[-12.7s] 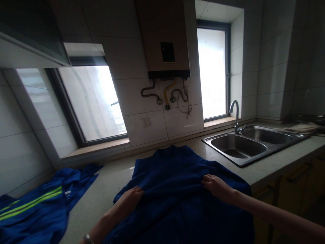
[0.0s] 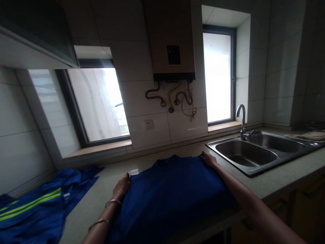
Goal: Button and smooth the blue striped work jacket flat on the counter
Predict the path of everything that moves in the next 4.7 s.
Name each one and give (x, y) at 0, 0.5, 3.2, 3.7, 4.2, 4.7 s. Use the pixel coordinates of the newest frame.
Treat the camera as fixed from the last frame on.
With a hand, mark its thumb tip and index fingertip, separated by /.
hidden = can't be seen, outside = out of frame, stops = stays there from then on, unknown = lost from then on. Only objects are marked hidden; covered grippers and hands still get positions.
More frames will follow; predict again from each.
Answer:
blue work jacket with neon stripes: (173, 195) (172, 194) (170, 202) (175, 203) (181, 216) (180, 208)
left hand: (129, 178)/(130, 178) (128, 177)/(128, 176) outside/(89, 237) (131, 211)/(138, 202) unknown
right hand: (202, 156)/(203, 152) (202, 155)/(203, 152) (237, 178)/(241, 181) (226, 174)/(222, 170) (216, 211)/(206, 191) outside

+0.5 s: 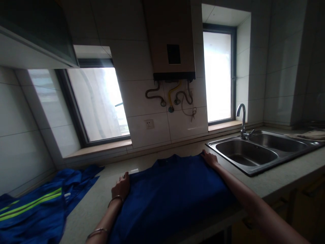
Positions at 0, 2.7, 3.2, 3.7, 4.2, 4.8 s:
blue work jacket with neon stripes: (173, 194) (170, 201) (175, 203) (181, 215) (181, 208) (228, 192)
left hand: (128, 176)/(128, 176) outside/(90, 236) (132, 211)/(138, 201) unknown
right hand: (203, 155)/(203, 152) (238, 177)/(241, 180) (226, 174)/(223, 170) (217, 210)/(207, 191) outside (176, 170)/(175, 166)

